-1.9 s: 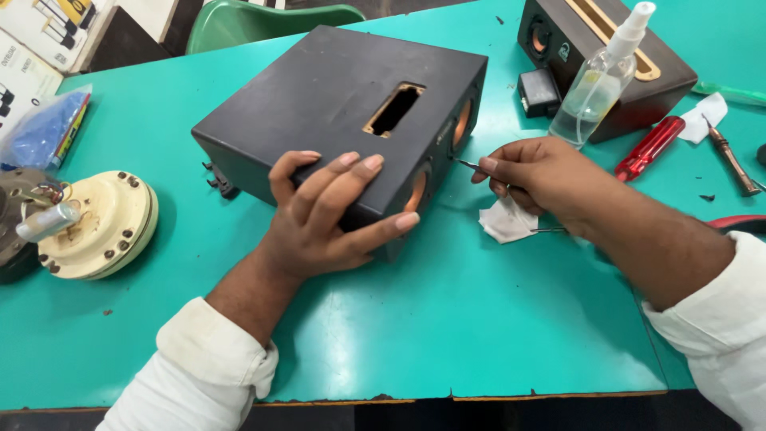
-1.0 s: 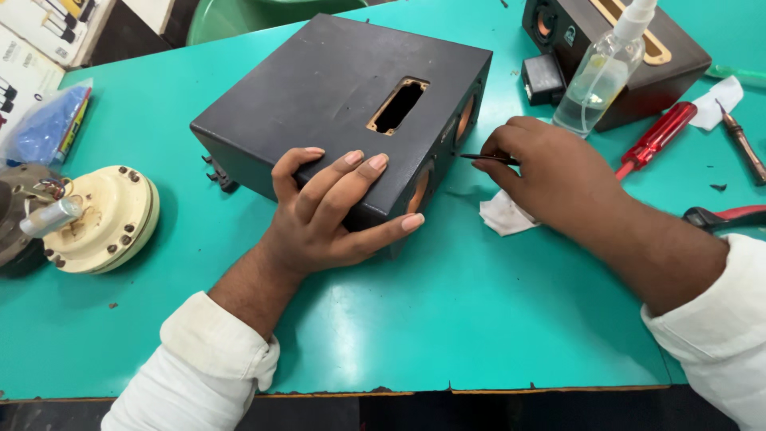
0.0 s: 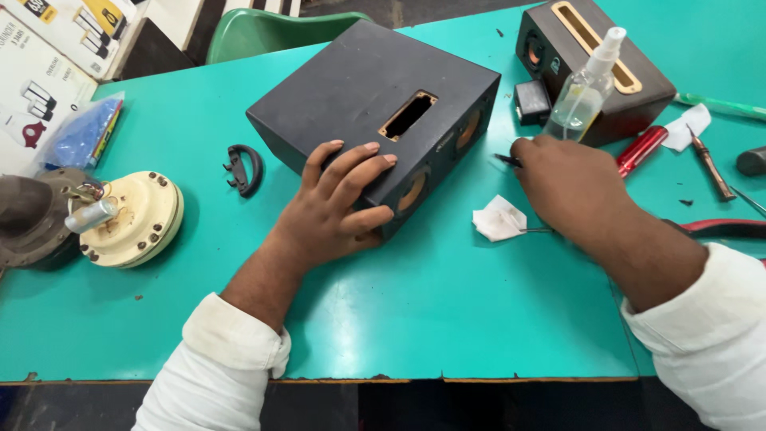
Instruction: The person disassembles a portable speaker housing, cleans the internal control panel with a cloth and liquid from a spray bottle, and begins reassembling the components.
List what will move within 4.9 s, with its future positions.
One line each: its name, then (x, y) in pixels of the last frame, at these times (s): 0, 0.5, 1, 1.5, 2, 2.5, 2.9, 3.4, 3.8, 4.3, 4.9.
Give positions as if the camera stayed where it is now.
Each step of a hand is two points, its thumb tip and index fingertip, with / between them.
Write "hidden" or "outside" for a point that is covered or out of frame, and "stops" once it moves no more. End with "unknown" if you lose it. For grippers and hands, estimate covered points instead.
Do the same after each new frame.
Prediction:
black tweezers: (517, 163) (513, 181) stops
small black control panel: (531, 102) (531, 102) (527, 100) (504, 136) (478, 203) (454, 214) (461, 204) (433, 200) (427, 183) (420, 186) (426, 191)
clear spray bottle: (583, 96) (583, 96) (583, 96) (583, 96) (583, 96) (583, 96) (583, 96) (583, 96) (587, 115) (530, 237) (503, 221)
left hand: (388, 215)/(382, 210) (376, 227)/(375, 198) (393, 234)/(367, 182) (372, 202)/(375, 154) (471, 218)/(464, 189) (423, 190)/(453, 185) (427, 203)/(453, 178) (411, 192)/(435, 159) (403, 179)/(424, 152) (395, 185)/(419, 154) (398, 178)/(437, 169)
right hand: (519, 175)/(524, 163) (520, 159)/(514, 124) (507, 133)/(513, 89) (498, 150)/(494, 116) (498, 215)/(464, 173) (485, 201)/(466, 181) (485, 180)/(471, 183) (605, 119)/(621, 92) (573, 113)/(626, 55) (510, 200)/(478, 127) (476, 225)/(460, 177)

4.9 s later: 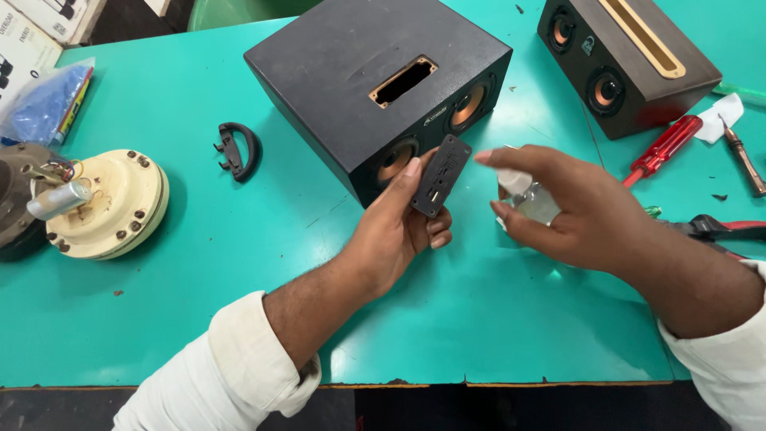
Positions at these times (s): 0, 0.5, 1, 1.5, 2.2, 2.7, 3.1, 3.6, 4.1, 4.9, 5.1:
small black control panel: (442, 176) (441, 180) (440, 175) (434, 168) (441, 180) (450, 190) (448, 183) (441, 179) (445, 197) (431, 208) (424, 213)
clear spray bottle: (536, 210) (535, 216) (526, 230) (535, 230) (553, 214) (616, 100) (609, 103) stops
white cleaning cloth: (502, 224) (502, 224) (502, 224) (502, 224) (502, 224) (502, 224) (502, 224) (525, 221) (458, 167) (436, 170) (438, 190)
left hand: (411, 161)/(453, 152) (416, 172)/(450, 154) (415, 170)/(438, 172) (409, 169)/(432, 162) (414, 174)/(438, 154) (420, 169)/(452, 158) (428, 174)/(445, 153) (420, 173)/(440, 152) (426, 177)/(456, 169) (420, 175)/(441, 183) (419, 171)/(449, 169)
right hand: (500, 214)/(486, 160) (499, 218)/(483, 164) (495, 241)/(473, 197) (503, 243)/(478, 196) (514, 213)/(517, 161) (567, 103)/(661, 35) (577, 85)/(685, 9) (511, 218)/(507, 208) (474, 209)/(450, 171) (467, 220)/(431, 187) (462, 242)/(422, 209)

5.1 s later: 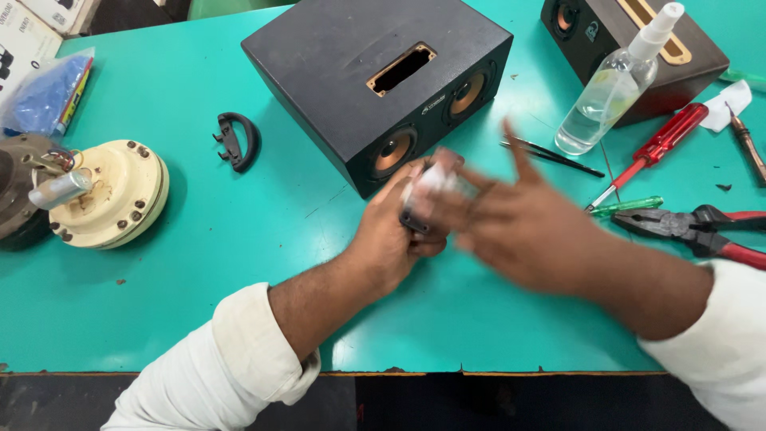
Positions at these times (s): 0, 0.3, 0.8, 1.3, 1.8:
small black control panel: (421, 206) (428, 200) (432, 179) (450, 200) (454, 201)
white cleaning cloth: (431, 183) (440, 157) (408, 220) (461, 155) (464, 221)
left hand: (415, 163)/(447, 161) (417, 163)/(444, 160) (398, 173)/(424, 170) (425, 165)/(451, 167) (427, 170)/(460, 162)
right hand: (459, 236)/(417, 202) (469, 211)/(430, 175) (447, 265)/(410, 248) (485, 182)/(482, 173) (484, 217)/(465, 153)

